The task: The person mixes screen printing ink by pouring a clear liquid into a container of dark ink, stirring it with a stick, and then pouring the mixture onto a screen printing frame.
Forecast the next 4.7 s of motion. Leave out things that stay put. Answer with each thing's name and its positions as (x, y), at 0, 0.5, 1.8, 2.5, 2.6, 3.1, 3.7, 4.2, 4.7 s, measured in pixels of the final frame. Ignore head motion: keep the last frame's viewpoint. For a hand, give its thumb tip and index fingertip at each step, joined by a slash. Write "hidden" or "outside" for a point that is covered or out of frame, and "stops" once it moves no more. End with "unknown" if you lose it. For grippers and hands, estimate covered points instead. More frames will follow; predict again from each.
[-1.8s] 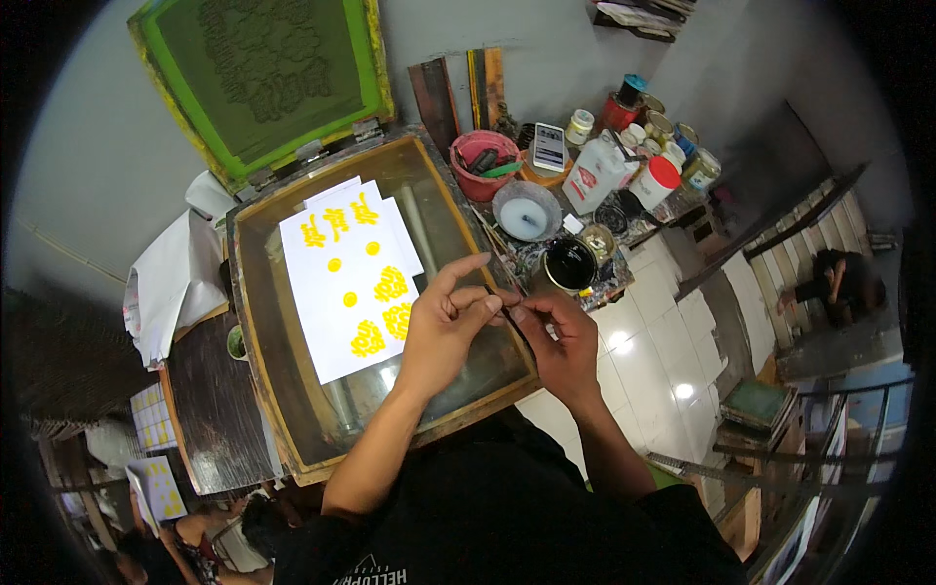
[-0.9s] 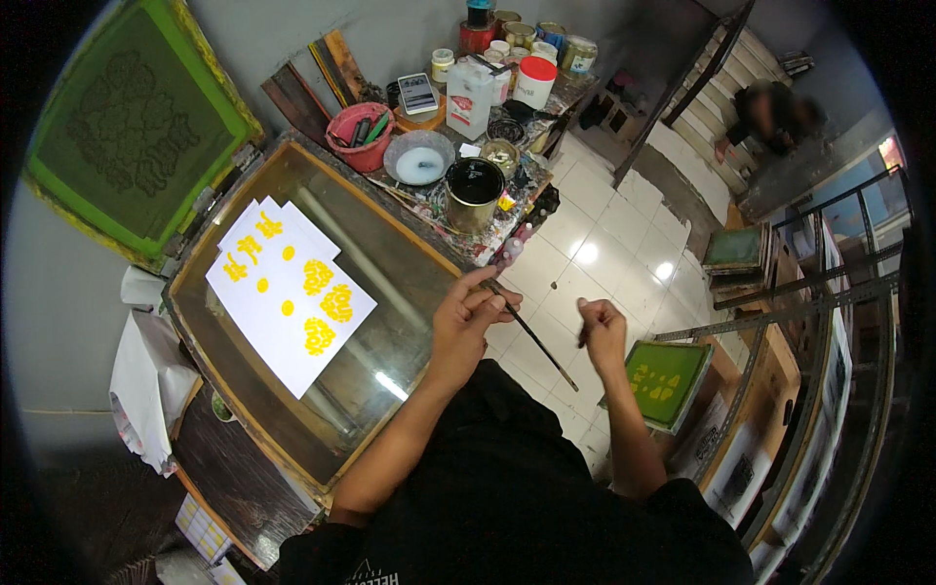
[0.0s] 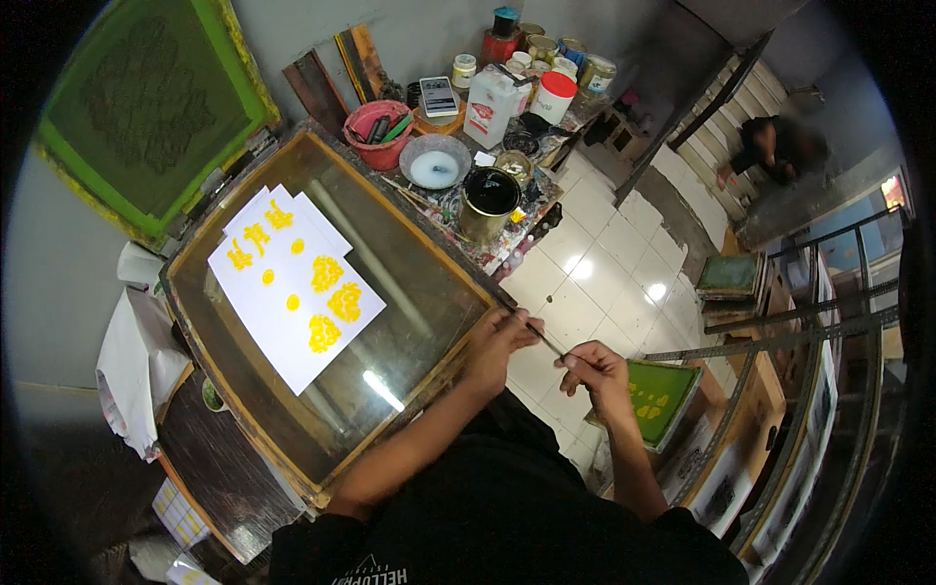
thin ink-stained stirring stick: (541, 338) (629, 330) (650, 335) (462, 275) (435, 267) (414, 296) (393, 325) (386, 328) (380, 328)
left hand: (522, 312)/(528, 314) (500, 284)/(514, 290) (560, 350)/(555, 337) (481, 323)/(501, 328) (452, 317)/(473, 319) (432, 330)/(445, 330) (417, 334)/(435, 339) (410, 334)/(428, 343) (411, 334)/(429, 344)
right hand: (570, 356)/(566, 352) (685, 330)/(662, 336) (711, 286)/(696, 314) (660, 219)/(604, 206) (653, 200)/(593, 187) (542, 70)/(527, 65) (441, 92)/(436, 62) (452, 98)/(440, 61) (469, 107)/(457, 70)

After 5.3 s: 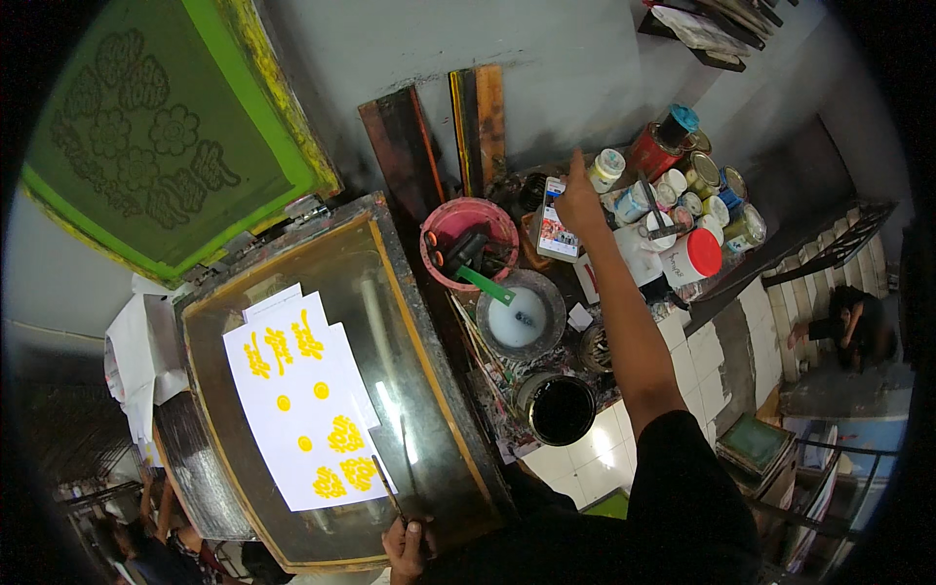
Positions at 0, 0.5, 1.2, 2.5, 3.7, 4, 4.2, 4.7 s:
thin ink-stained stirring stick: (389, 493) (387, 493) (384, 490) (386, 488) (485, 513) (457, 555) (515, 564) (624, 473)
left hand: (414, 521)/(427, 519) (413, 520)/(427, 519) (409, 519)/(425, 518) (411, 518)/(425, 515) (459, 534)/(463, 523) (442, 561)/(447, 548) (425, 555)/(433, 546) (317, 544)/(343, 546)
right hand: (568, 195)/(579, 148) (596, 240)/(604, 182) (582, 255)/(586, 198) (593, 258)/(600, 206) (531, 518)/(525, 491) (483, 561)/(472, 550) (556, 560)/(544, 555) (659, 489)/(653, 471)

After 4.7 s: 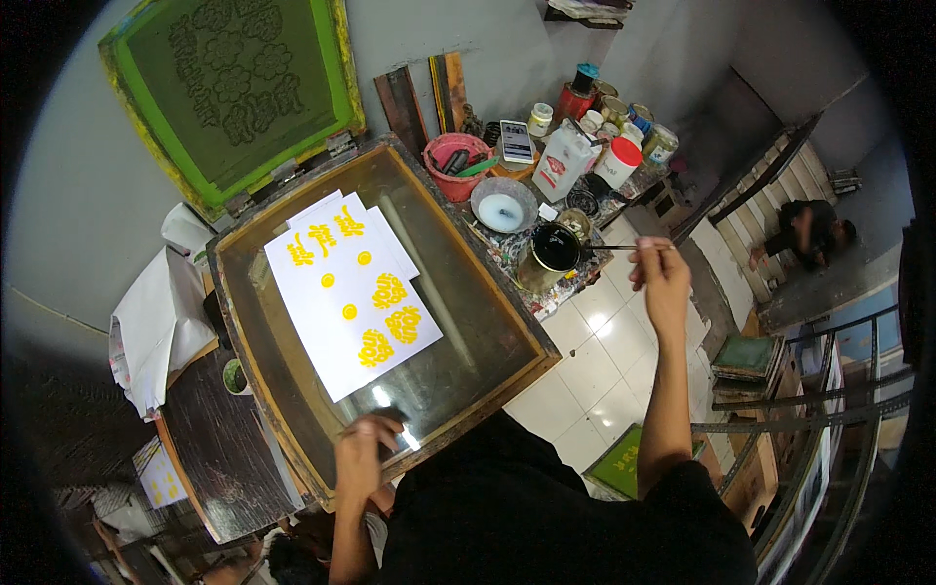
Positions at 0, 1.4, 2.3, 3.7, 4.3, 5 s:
thin ink-stained stirring stick: (617, 247) (575, 229) (562, 231) stops
left hand: (369, 418)/(394, 431) (284, 411)/(269, 409) (277, 427)/(266, 420) (277, 428)/(270, 420) unknown
right hand: (646, 242)/(637, 243) (587, 213)/(588, 217) (573, 221)/(571, 225) stops

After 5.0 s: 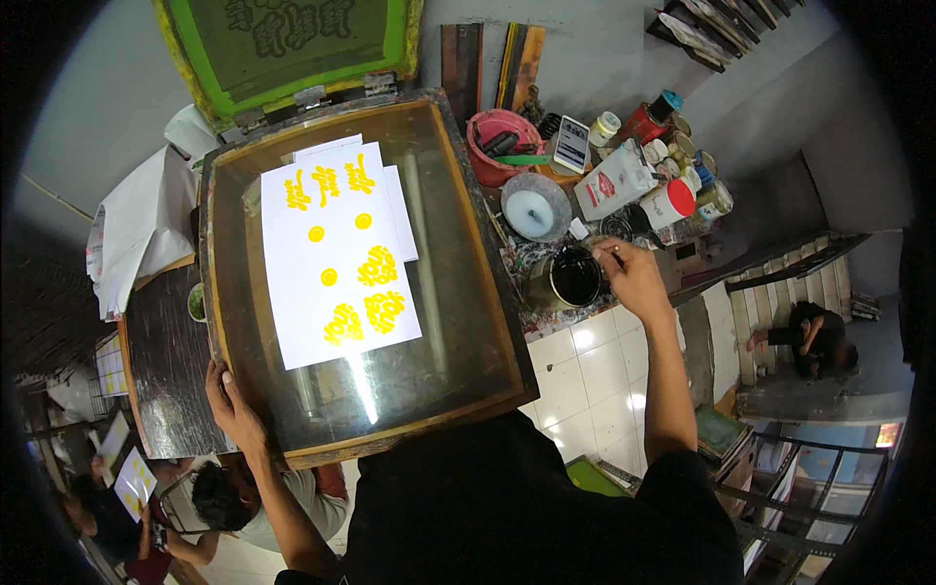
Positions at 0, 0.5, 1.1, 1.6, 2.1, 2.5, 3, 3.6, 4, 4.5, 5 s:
thin ink-stained stirring stick: (591, 257) (589, 256) (590, 259) (590, 259) (583, 302) (568, 317) stops
translucent plastic jug with red label: (616, 181) (616, 181) (616, 181) (616, 181) (616, 181) (616, 181) (613, 185) (653, 202) (630, 276) (648, 274) (652, 277)
right hand: (601, 255)/(598, 256) (601, 254)/(602, 254) (603, 257)/(602, 261) (599, 256)/(598, 257) (581, 317)/(583, 304) (571, 349)/(573, 326) (635, 217)/(653, 203) (663, 211)/(676, 181) (642, 290)/(635, 251) (638, 279)/(628, 250) (639, 281)/(634, 253)

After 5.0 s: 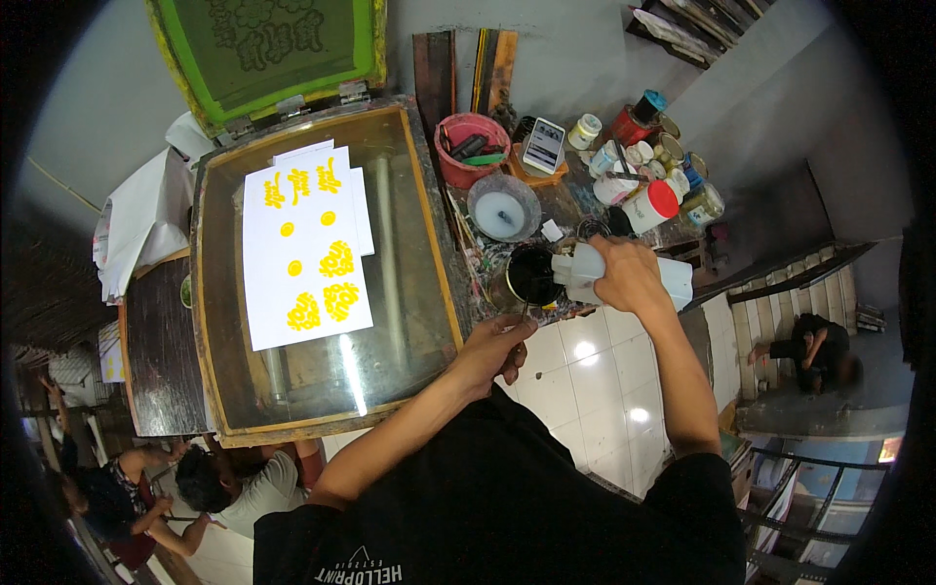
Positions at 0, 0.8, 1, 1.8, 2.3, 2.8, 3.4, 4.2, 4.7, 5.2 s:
translucent plastic jug with red label: (623, 276) (621, 270) (621, 270) (620, 268) (620, 266) (619, 266) (619, 268) (617, 273) (622, 261) (587, 187)
right hand: (603, 278)/(598, 250) (603, 270)/(595, 246) (605, 270)/(594, 245) (605, 267)/(595, 242) (603, 266)/(593, 240) (601, 265)/(592, 240) (603, 266)/(593, 240) (602, 277)/(600, 249) (625, 274)/(633, 241) (587, 189)/(606, 184)

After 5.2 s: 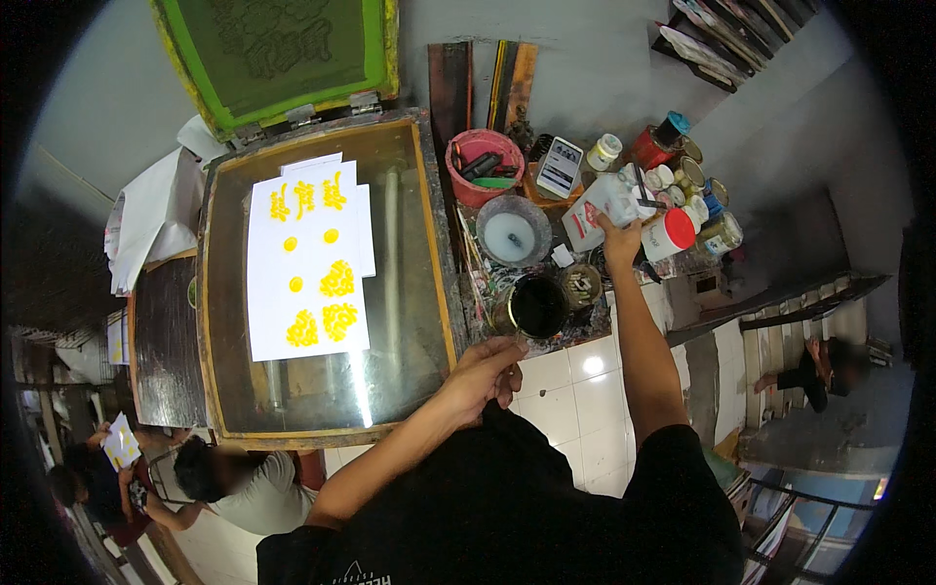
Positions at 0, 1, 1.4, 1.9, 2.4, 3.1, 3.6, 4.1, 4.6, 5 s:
thin ink-stained stirring stick: (519, 333) (528, 339) (526, 341) (568, 323) (559, 309) (556, 294) (557, 288) (563, 287) stops
left hand: (525, 344)/(527, 352) (531, 333)/(526, 362) (527, 337)/(530, 363) (490, 360)/(515, 380) (243, 359)/(266, 360) (203, 332)/(203, 323) (206, 324)/(209, 317) stops
right hand: (601, 213)/(622, 208) (538, 366)/(533, 352) (534, 374)/(530, 361) (588, 332)/(592, 322) (577, 303)/(577, 297) (573, 285)/(572, 283) stops

